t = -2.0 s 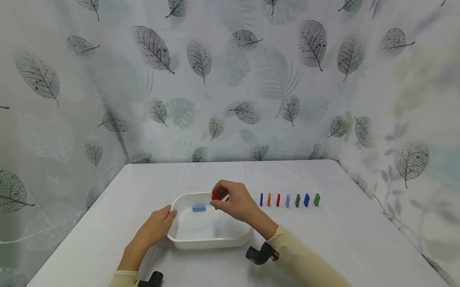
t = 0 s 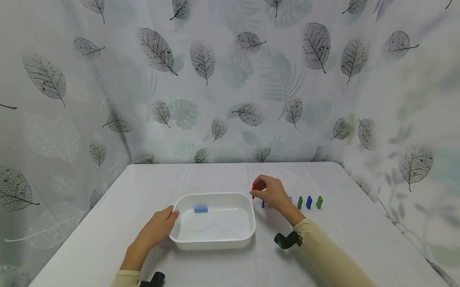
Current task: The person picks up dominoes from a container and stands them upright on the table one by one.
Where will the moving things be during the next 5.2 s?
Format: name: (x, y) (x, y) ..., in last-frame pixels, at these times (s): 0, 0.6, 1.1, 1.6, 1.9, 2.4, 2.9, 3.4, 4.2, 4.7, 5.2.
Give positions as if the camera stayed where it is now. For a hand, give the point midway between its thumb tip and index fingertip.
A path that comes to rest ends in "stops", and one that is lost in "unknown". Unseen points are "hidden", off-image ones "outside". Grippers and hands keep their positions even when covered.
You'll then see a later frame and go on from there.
right hand: (254, 190) (255, 190) (255, 193) (255, 197) (255, 197) (255, 196) (247, 187) (219, 192) (198, 209) (200, 214) (205, 219)

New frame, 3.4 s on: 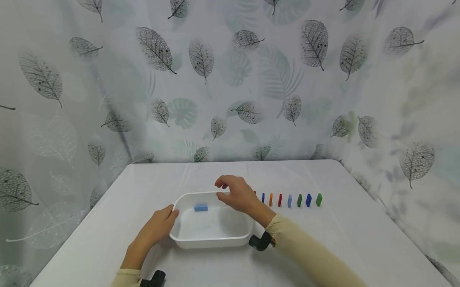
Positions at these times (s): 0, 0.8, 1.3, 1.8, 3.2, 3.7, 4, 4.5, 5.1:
light blue domino: (201, 208) (201, 208) (198, 210) (200, 217) (201, 207) (213, 193) (223, 188) (248, 176) (277, 171)
right hand: (218, 190) (197, 207) (199, 213) (204, 218) (201, 211) (213, 198) (224, 192) (248, 179) (277, 173)

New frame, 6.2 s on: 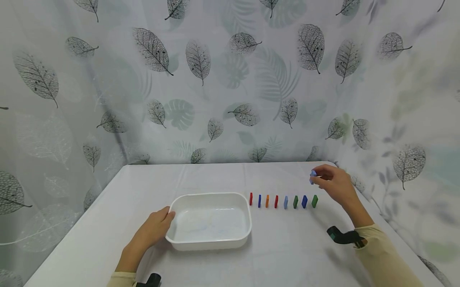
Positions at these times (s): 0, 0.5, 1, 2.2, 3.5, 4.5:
light blue domino: (313, 177) (319, 183) (322, 190) (322, 199) (327, 199) (327, 199)
right hand: (314, 175) (320, 181) (324, 190) (324, 199) (329, 199) (331, 194)

